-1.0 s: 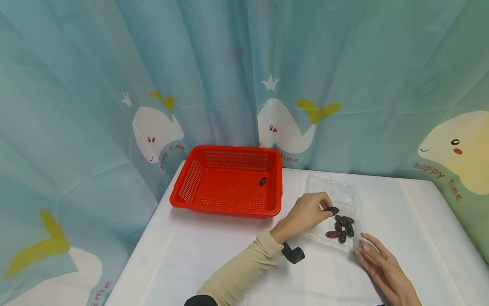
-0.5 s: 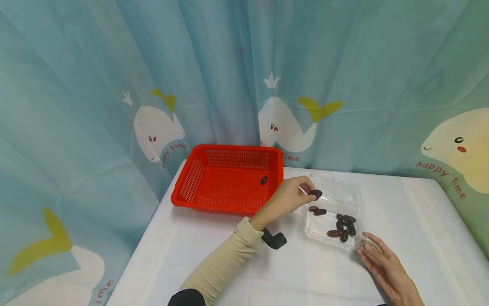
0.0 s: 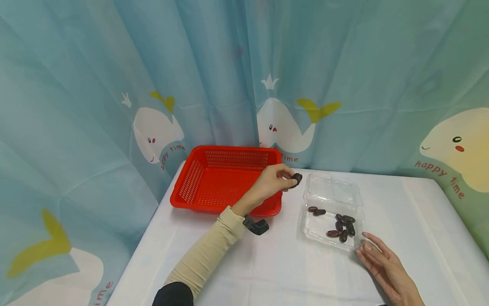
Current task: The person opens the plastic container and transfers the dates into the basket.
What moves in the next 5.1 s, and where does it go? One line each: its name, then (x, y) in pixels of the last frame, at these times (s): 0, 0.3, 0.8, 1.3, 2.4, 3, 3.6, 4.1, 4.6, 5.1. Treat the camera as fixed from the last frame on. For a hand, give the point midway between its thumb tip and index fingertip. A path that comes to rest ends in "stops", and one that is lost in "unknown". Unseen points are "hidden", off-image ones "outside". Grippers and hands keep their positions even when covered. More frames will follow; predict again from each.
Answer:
dark brown date: (296, 179) (282, 169) (263, 161) (258, 168) (255, 178) (254, 178) hidden hidden (254, 178) (254, 178)
left hand: (296, 180) (283, 169) (263, 162) (258, 168) (254, 178) (254, 175) (265, 171) (284, 175) (303, 188) (322, 203)

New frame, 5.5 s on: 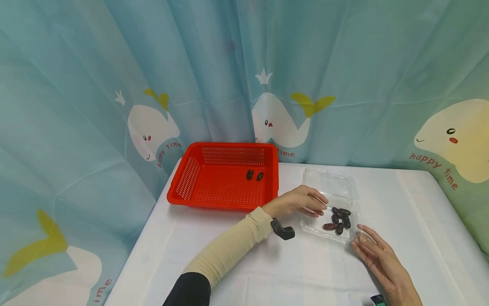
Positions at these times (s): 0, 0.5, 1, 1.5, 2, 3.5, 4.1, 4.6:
reddish-brown date: (329, 226) (329, 226) (329, 226) (329, 227) (327, 228) (306, 165) (275, 162) (254, 166)
left hand: (327, 207) (331, 217) (333, 226) (332, 230) (328, 228) (307, 163) (275, 159) (251, 165)

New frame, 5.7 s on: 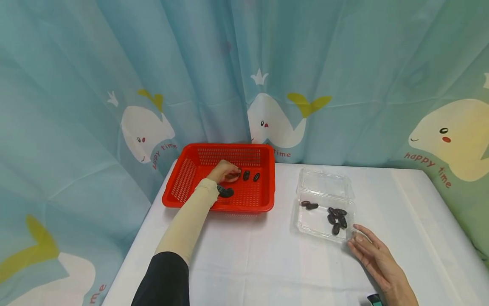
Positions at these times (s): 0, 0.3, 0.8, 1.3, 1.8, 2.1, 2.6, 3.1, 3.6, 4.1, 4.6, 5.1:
left hand: (240, 171) (241, 172) (242, 173) (238, 167) (242, 165) (250, 166) (266, 177) (290, 195) (311, 208) (331, 214) (333, 212) (334, 212)

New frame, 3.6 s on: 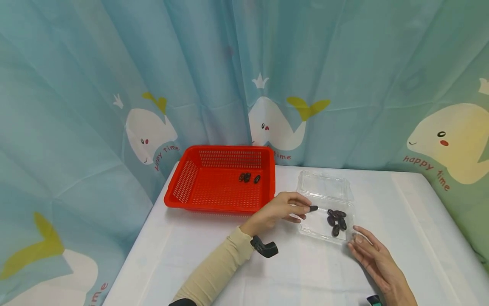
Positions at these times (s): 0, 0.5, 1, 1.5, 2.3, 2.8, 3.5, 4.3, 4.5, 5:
dark brown date: (331, 221) (331, 221) (331, 221) (331, 221) (334, 223) (333, 221) (325, 209) (314, 194) (308, 189) (291, 181)
left hand: (310, 209) (330, 215) (332, 213) (333, 213) (336, 218) (334, 224) (330, 224) (316, 194) (310, 189) (293, 180)

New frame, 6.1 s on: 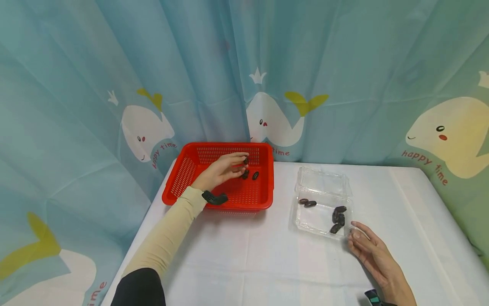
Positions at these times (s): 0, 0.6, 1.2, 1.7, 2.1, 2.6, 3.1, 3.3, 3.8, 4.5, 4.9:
dark brown date: (246, 160) (237, 166) (234, 173) stops
left hand: (245, 159) (237, 162) (234, 170) (234, 172) (234, 172) (230, 169) (232, 165) (235, 164) (245, 164) (271, 179) (295, 192)

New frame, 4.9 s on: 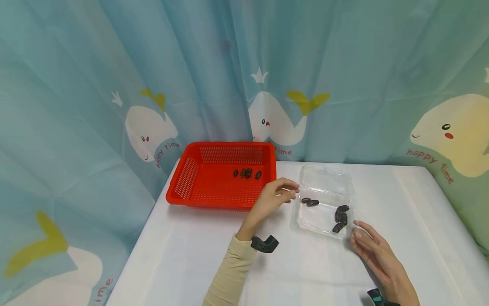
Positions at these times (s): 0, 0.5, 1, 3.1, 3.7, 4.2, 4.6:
dark brown date: (338, 227) (338, 227) (338, 227) (337, 219) (343, 212) (345, 200) (338, 193)
left hand: (297, 191) (329, 205) (341, 218) (334, 227) (344, 214) (344, 201) (336, 193)

